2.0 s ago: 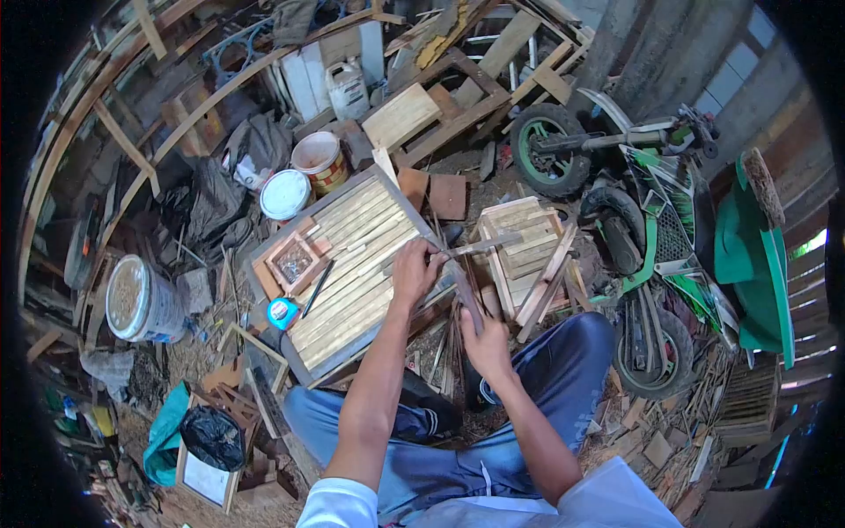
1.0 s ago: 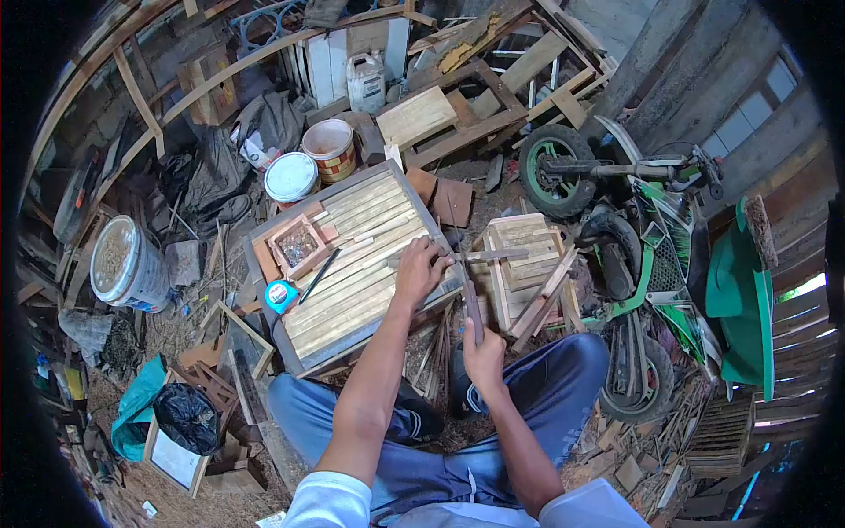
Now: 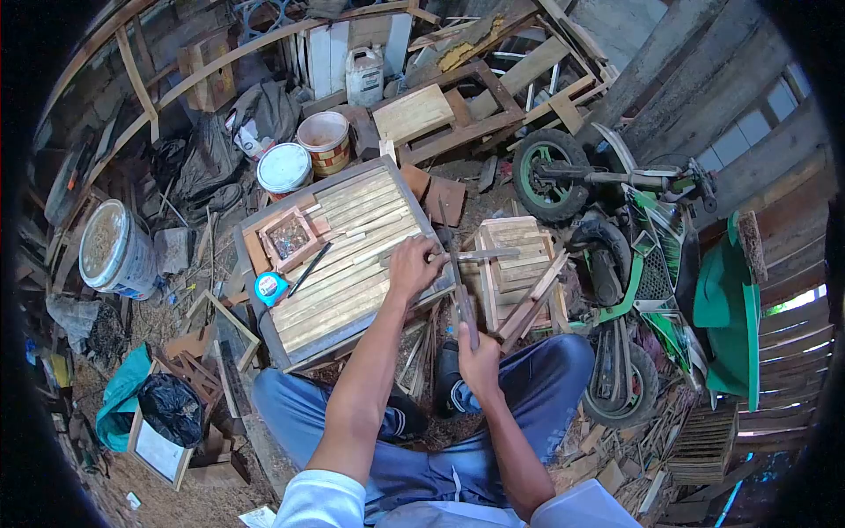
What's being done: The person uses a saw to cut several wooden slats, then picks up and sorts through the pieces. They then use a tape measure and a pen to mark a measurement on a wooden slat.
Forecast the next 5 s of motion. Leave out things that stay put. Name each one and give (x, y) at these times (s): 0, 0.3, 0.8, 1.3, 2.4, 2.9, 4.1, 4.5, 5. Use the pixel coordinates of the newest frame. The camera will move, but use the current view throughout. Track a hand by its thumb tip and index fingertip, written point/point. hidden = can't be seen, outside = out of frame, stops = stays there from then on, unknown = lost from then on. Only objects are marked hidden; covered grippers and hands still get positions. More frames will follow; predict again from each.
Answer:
hand saw with dark wooden handle: (461, 288) (460, 286) (458, 276) (457, 270) (465, 306) (464, 325) (454, 268) (462, 308) (457, 279)
right hand: (463, 327)/(464, 348) (461, 322)/(461, 342) (456, 309)/(458, 329) (457, 299)/(458, 320) (467, 342)/(462, 352) (462, 361)/(461, 374) (453, 302)/(453, 315) (461, 345)/(460, 360) (455, 317)/(456, 334)

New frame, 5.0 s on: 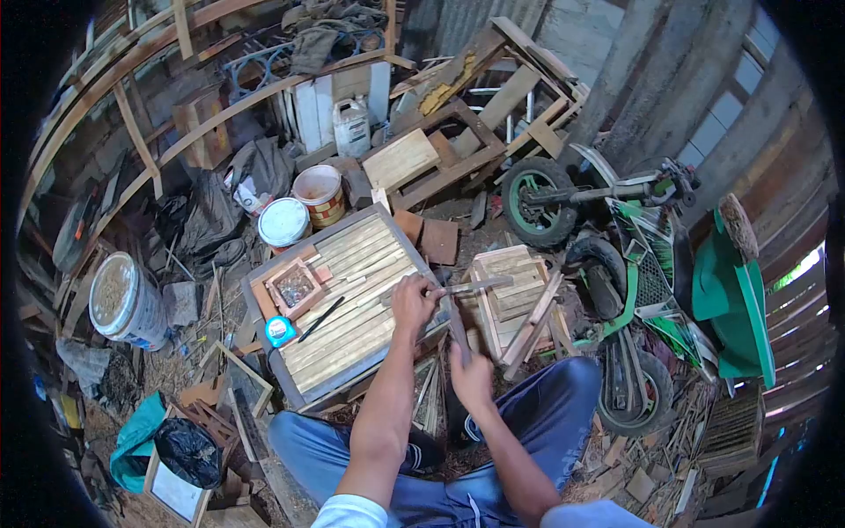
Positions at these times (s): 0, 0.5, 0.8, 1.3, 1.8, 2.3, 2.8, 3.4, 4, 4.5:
hand saw with dark wooden handle: (453, 312) (459, 348) (478, 362) (492, 344) (468, 327) (461, 317) (452, 312) (463, 328) (474, 359) (464, 341)
right hand: (455, 347)/(458, 363) (458, 381)/(463, 397) (484, 404)/(490, 419) (501, 391)/(504, 399) (479, 367)/(483, 382) (466, 350)/(471, 371) (453, 347)/(458, 371) (469, 363)/(471, 382) (480, 404)/(479, 426) (470, 378)/(471, 400)

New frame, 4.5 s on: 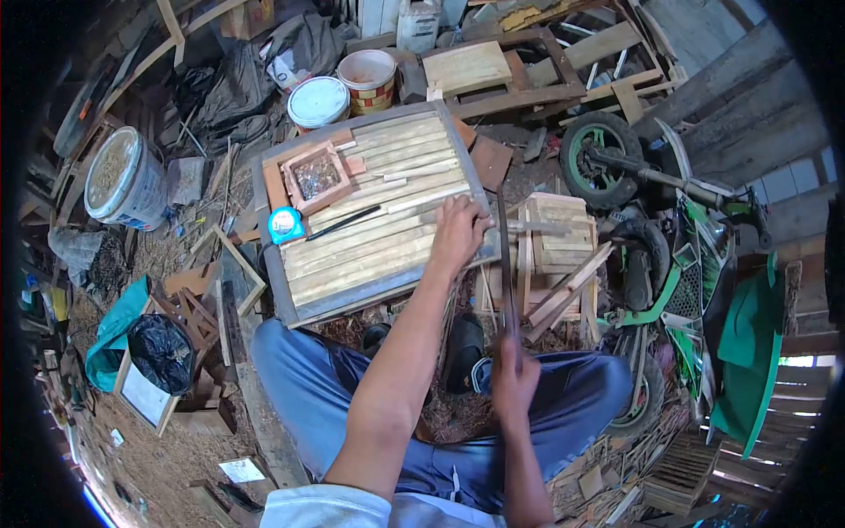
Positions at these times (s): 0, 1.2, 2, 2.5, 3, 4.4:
hand saw with dark wooden handle: (508, 293) (513, 288) (509, 249) (513, 267) (515, 304) (523, 303)
right hand: (505, 340)/(496, 364) (514, 324)/(499, 353) (507, 281)/(498, 314) (513, 309)/(505, 341) (512, 344)/(502, 364) (513, 360)/(522, 360)

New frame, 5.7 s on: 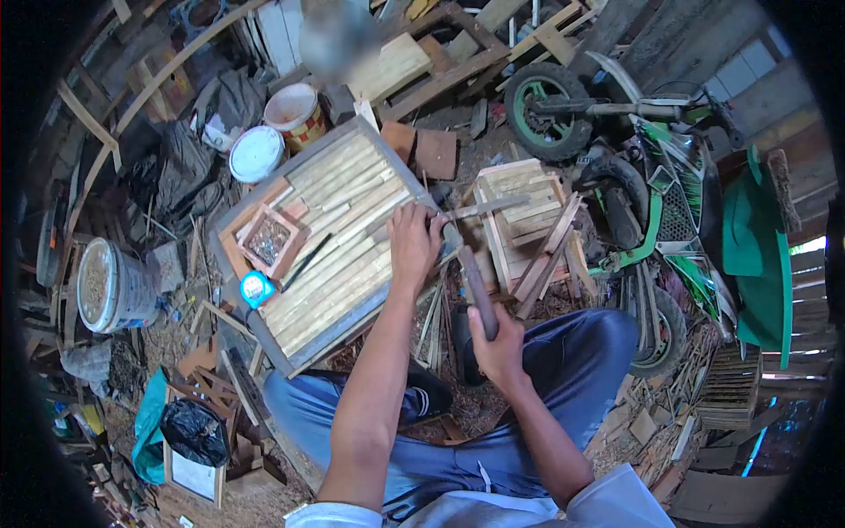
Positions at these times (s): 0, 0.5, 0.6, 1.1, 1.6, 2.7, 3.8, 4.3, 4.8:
hand saw with dark wooden handle: (465, 253) (463, 252) (467, 250) (473, 266) (457, 236) (464, 252) (471, 286) (456, 221) (464, 251)
left hand: (442, 218)/(431, 216) (422, 183)/(412, 171) (422, 177)/(408, 165) (415, 177)/(392, 162) (414, 176)/(393, 160) (415, 179)/(396, 165) stops
right hand: (470, 311)/(482, 315) (469, 312)/(480, 322) (472, 310)/(483, 321) (478, 334)/(488, 340) (455, 294)/(465, 303) (466, 321)/(473, 320) (473, 351)/(479, 349) (457, 280)/(465, 274) (467, 312)/(474, 302)

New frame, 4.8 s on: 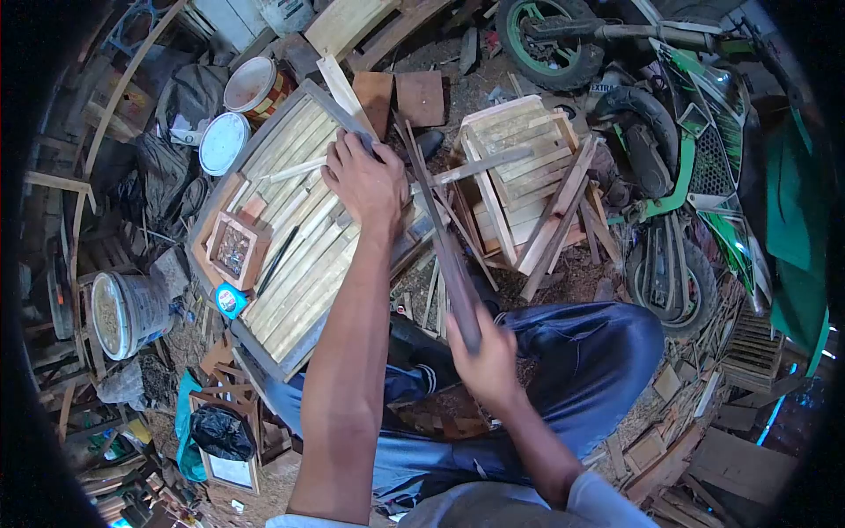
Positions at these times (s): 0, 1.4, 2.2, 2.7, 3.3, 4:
hand saw with dark wooden handle: (441, 238) (463, 286) (464, 298) (455, 286) (457, 276) (429, 191)
right hand: (449, 318)/(458, 301) (468, 368)/(477, 352) (464, 376)/(474, 355) (451, 376)/(467, 382) (460, 364)/(472, 336) (437, 272)/(443, 265)

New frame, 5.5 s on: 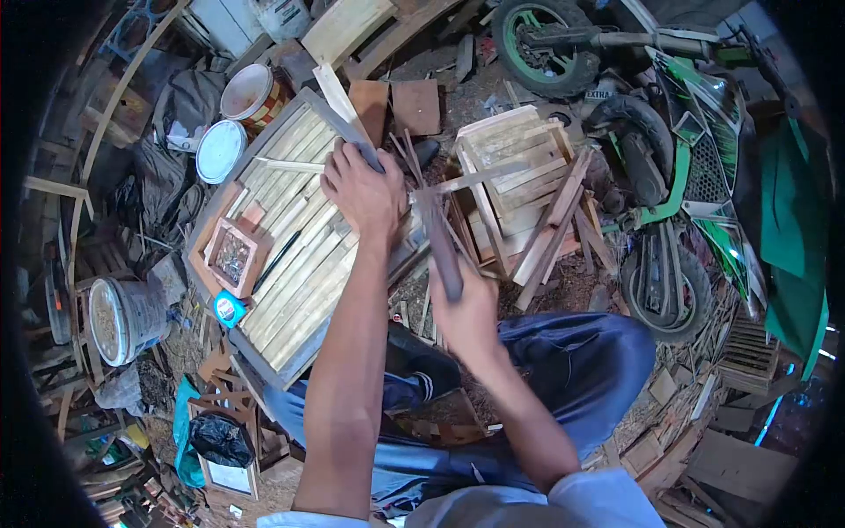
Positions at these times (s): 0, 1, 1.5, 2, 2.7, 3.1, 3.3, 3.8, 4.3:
hand saw with dark wooden handle: (426, 201) (465, 313) (439, 253) (420, 193) (461, 298) (464, 303) (422, 204) (438, 250) (458, 312)
right hand: (433, 276)/(439, 268) (463, 372)/(464, 360) (446, 332)/(453, 336) (423, 258)/(432, 270) (462, 389)/(463, 368) (467, 385)/(466, 382) (425, 278)/(429, 282) (446, 335)/(449, 337) (460, 397)/(463, 390)

